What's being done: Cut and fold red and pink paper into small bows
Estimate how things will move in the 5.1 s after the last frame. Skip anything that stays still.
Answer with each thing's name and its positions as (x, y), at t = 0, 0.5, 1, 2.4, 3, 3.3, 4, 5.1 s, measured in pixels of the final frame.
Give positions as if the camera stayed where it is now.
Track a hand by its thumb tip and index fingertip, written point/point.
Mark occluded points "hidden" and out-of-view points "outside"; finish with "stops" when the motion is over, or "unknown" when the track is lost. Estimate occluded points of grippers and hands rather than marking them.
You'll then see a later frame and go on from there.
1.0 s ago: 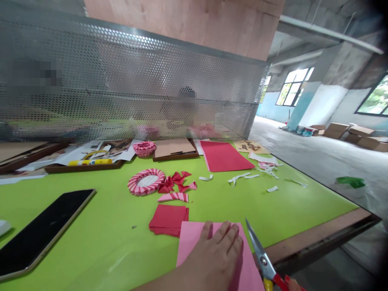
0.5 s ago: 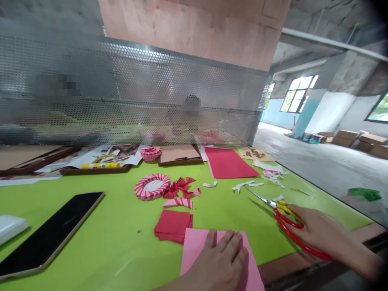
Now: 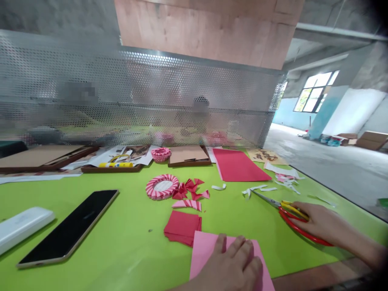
pink paper sheets: (228, 265) (228, 265) (227, 268) (191, 200) (193, 206) (198, 218) (196, 222) (191, 193)
left hand: (262, 286)/(264, 257) outside/(260, 250) (240, 274)/(253, 235) (180, 193)/(189, 190) (176, 200)/(181, 194) unknown
right hand: (289, 215)/(288, 210) (280, 225)/(276, 220) unknown

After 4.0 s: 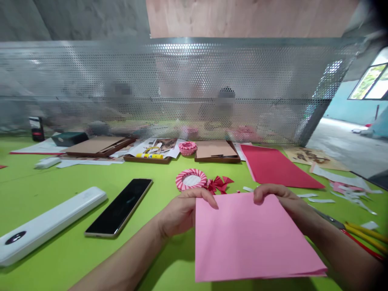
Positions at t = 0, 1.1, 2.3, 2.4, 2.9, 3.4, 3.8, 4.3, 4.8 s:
pink paper sheets: (247, 236) (233, 197) (228, 213) (229, 214) (233, 217) (235, 218) (235, 219) (238, 229) (245, 227)
left hand: (212, 205)/(215, 206) (211, 188)/(209, 174) (221, 199)/(223, 194) (221, 199)/(223, 194) (226, 205)/(228, 196) (226, 202)/(228, 194) (225, 203)/(226, 201) (226, 209)/(230, 204) (221, 205)/(213, 216)
right hand: (260, 197)/(259, 203) (270, 174)/(248, 174) (252, 200)/(250, 186) (255, 198)/(253, 187) (250, 189)/(250, 188) (251, 186)/(249, 180) (245, 195)/(241, 206) (245, 198)/(248, 210) (254, 193)/(257, 204)

